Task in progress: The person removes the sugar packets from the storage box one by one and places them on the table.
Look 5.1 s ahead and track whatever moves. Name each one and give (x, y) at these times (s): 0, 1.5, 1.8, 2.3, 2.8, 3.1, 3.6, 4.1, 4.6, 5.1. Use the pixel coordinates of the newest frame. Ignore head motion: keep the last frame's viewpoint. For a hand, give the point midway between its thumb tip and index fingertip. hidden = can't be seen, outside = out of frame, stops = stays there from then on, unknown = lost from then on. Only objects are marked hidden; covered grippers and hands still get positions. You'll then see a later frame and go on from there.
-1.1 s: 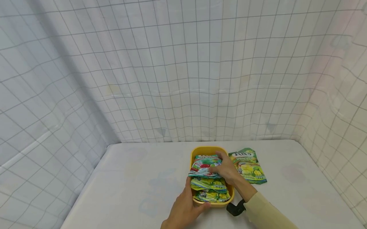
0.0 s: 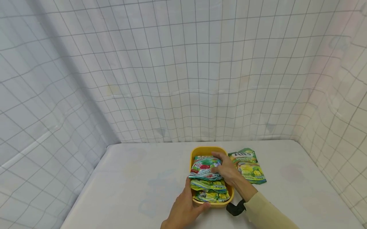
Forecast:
teal Fox's candy packet: (205, 168) (208, 168) (210, 167) (216, 164) (224, 163) (229, 161) (238, 160) (247, 159) (256, 158) (267, 158)
right hand: (205, 161) (209, 160) (210, 159) (217, 156) (223, 156) (229, 155) (237, 154) (245, 153) (256, 151) (265, 151)

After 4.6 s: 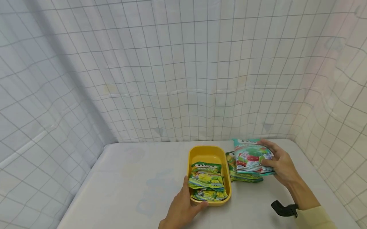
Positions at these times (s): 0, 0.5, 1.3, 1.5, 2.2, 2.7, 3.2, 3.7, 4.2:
teal Fox's candy packet: (253, 157) (264, 157) (274, 158) (276, 158) (279, 161) (279, 164) (277, 166) (274, 165) (273, 165)
right hand: (253, 150) (262, 150) (273, 151) (275, 152) (279, 154) (277, 157) (275, 158) (272, 159) (271, 159)

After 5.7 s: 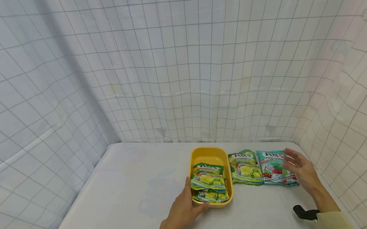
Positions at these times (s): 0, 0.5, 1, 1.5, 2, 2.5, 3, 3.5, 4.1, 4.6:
right hand: (277, 155) (273, 154) (268, 154) (262, 154) (254, 155) (248, 156) (244, 156) (238, 155) (232, 157) (227, 159)

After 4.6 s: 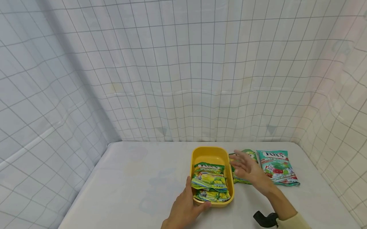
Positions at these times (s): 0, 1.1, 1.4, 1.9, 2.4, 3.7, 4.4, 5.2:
right hand: (228, 159) (217, 164) (216, 165) (215, 166) (213, 167) (213, 171) (214, 171) (206, 171)

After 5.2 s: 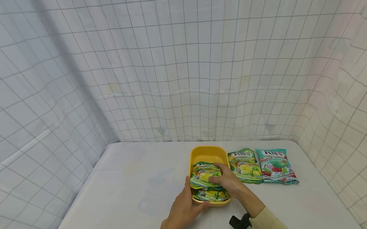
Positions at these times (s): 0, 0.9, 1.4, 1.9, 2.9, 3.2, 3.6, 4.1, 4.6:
green Fox's candy packet: (207, 176) (207, 174) (207, 173) (208, 173) (215, 175) (221, 176) (228, 177) (239, 181) (248, 183)
right hand: (205, 171) (204, 169) (204, 170) (205, 169) (213, 171) (218, 173) (226, 174) (235, 177) (245, 178)

